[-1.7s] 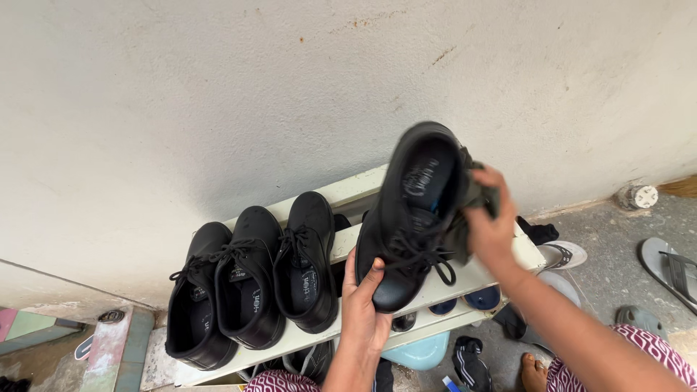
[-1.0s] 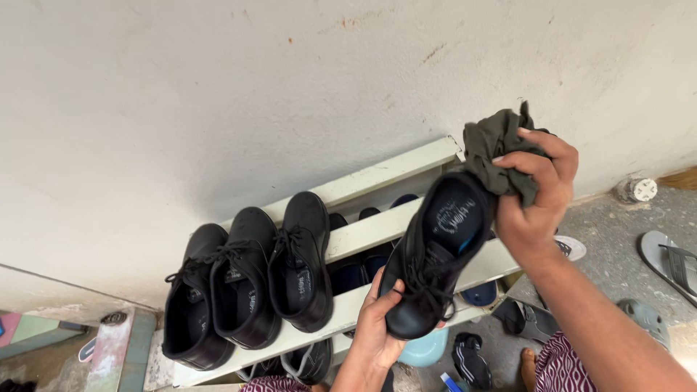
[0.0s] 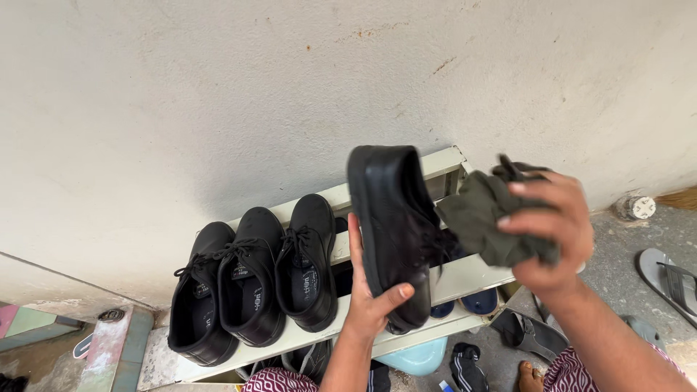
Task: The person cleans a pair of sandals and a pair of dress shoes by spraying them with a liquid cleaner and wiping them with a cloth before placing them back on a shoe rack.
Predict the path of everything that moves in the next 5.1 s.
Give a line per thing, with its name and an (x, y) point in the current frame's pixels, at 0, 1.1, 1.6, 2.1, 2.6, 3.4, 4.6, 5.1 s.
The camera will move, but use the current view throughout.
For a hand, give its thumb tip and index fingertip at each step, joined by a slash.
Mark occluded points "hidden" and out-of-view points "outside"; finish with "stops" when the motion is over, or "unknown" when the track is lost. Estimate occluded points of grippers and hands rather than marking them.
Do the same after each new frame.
black lace-up dress shoe: (392, 234) (411, 272) (397, 256) (382, 241) (322, 239) (323, 248) (414, 310) (373, 254)
dark olive cloth: (492, 218) (476, 210) (475, 289) (430, 259) (423, 238) (409, 269) (439, 219) (446, 206)
left hand: (411, 289)/(353, 218) (421, 288)/(392, 240) (422, 276)/(380, 230) (410, 266)/(365, 223) (337, 278)/(351, 241) (268, 256)/(311, 211) (361, 255)/(422, 254) (349, 284)/(349, 232)
right hand: (490, 230)/(503, 222) (486, 239)/(490, 191) (475, 322)/(472, 327) (435, 300)/(438, 281) (423, 282)/(417, 259) (419, 307)/(404, 298) (477, 239)/(447, 219) (473, 243)/(455, 209)

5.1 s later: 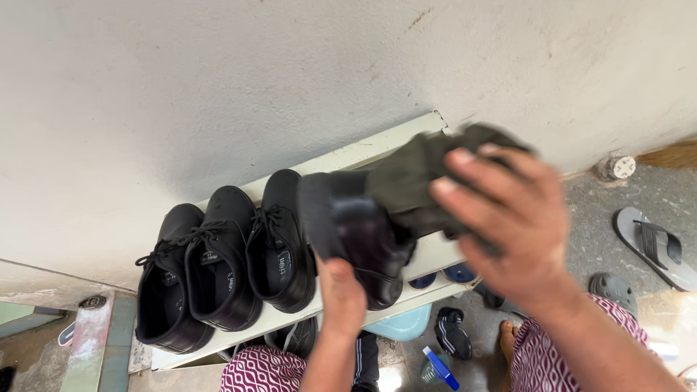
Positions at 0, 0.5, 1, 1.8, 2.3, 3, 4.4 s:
black lace-up dress shoe: (357, 234) (331, 222) (334, 224) (329, 225) (336, 239) (382, 287) (386, 221)
dark olive cloth: (436, 183) (401, 272) (407, 267) (400, 272) (414, 257) (409, 236) (414, 285)
left hand: (331, 269)/(332, 211) (300, 246)/(321, 210) (306, 245)/(298, 195) (302, 226)/(312, 197) (259, 223)/(306, 189) (332, 222)/(381, 220) (330, 225)/(362, 204)
right hand: (464, 222)/(445, 186) (393, 330)/(376, 302) (406, 319)/(382, 282) (407, 309)/(395, 303) (442, 288)/(415, 273) (429, 280)/(405, 252) (415, 341)/(398, 310)

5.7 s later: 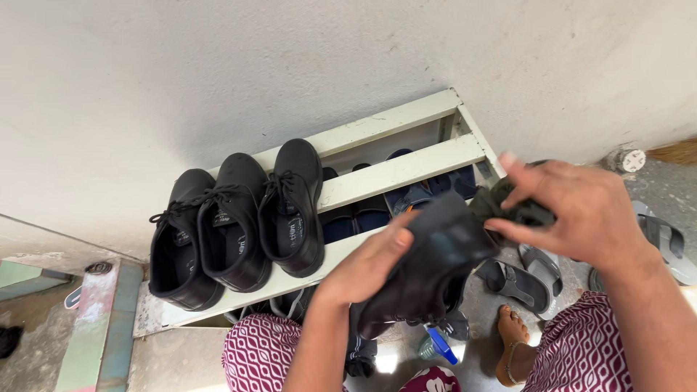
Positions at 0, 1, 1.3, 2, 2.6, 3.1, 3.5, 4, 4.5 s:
black lace-up dress shoe: (427, 267) (421, 162) (401, 172) (389, 162) (389, 162) (376, 175) (344, 198) (347, 193) (348, 183)
black lace-up dress shoe: (292, 207) (292, 207) (294, 203) (340, 230) (313, 203) (294, 197) (297, 202) (297, 199) (292, 195)
dark olive cloth: (512, 205) (510, 252) (451, 257) (323, 202) (464, 184) (419, 212) (390, 221) (400, 210) (474, 201)
left hand: (395, 226)/(426, 211) (307, 214)/(291, 185) (323, 267)/(300, 227) (347, 311)/(326, 306) (349, 245)/(341, 254) (333, 222)/(319, 225) (321, 257)/(308, 237) (323, 252)/(308, 234) (369, 243)/(353, 220)
right hand: (493, 217)/(501, 155) (512, 186)/(503, 161) (446, 190)/(440, 167) (362, 237)/(332, 235) (444, 160)/(463, 148) (399, 231)/(400, 212) (383, 240)/(375, 230) (381, 232)/(374, 217) (463, 200)/(464, 177)

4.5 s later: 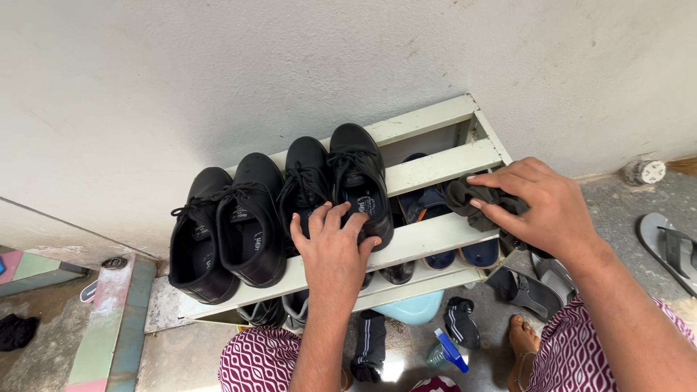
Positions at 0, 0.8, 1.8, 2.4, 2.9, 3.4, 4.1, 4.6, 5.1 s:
dark olive cloth: (485, 204) (578, 243) (627, 212) outside (644, 199) (583, 185) (535, 204) (560, 237) (445, 235)
black sandal with grey buckled strap: (525, 292) hidden (515, 284) (664, 204) (550, 157) (495, 170) (531, 171) (454, 194) (386, 206)
left hand: (379, 243)/(364, 220) (559, 293)/(510, 218) (519, 312)/(510, 304) (635, 281)/(630, 231) (488, 190)/(481, 154) (473, 232)/(421, 178) (474, 178)/(496, 178) (420, 208)/(460, 199) (341, 242)/(396, 220)
right hand: (474, 202)/(475, 179) (591, 217)/(586, 196) (611, 222)/(625, 185) outside (621, 200)/(672, 173) (575, 196)/(608, 160) (533, 192)/(532, 166) (548, 248)/(543, 210) (422, 286)/(404, 253)

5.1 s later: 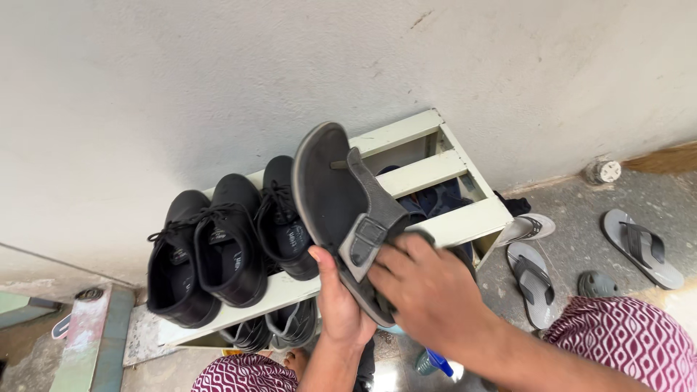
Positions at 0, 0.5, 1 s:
dark olive cloth: (412, 242) (437, 249) (422, 279)
black sandal with grey buckled strap: (348, 218) (419, 280) (407, 302)
left hand: (315, 254)/(369, 230) (404, 307)/(417, 271) (397, 352)/(405, 285)
right hand: (393, 292)/(374, 262) (429, 253)/(418, 234) (420, 259)/(406, 268)

